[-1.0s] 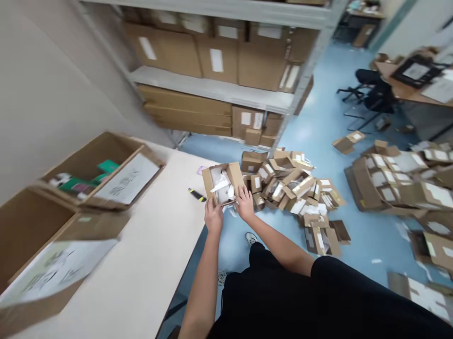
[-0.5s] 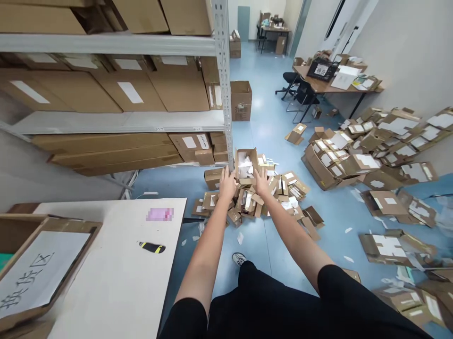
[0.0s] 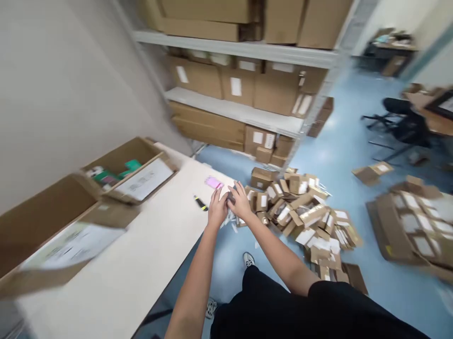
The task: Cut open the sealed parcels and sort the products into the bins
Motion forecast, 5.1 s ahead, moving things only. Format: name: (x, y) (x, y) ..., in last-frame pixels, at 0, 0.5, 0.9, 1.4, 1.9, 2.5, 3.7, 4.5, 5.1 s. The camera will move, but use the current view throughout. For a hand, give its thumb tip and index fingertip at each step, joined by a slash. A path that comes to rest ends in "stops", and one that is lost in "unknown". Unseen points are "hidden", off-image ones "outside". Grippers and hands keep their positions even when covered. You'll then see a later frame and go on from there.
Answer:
small parcel with white label and yellow tape: hidden outside outside outside outside hidden (148, 248) (152, 245) (155, 241)
black and yellow utility knife: (201, 203) (201, 203) hidden hidden hidden hidden (194, 204) (145, 238) (171, 239)
left hand: (224, 204)/(229, 194) outside outside outside outside unknown
right hand: (229, 202)/(227, 189) outside outside outside outside unknown

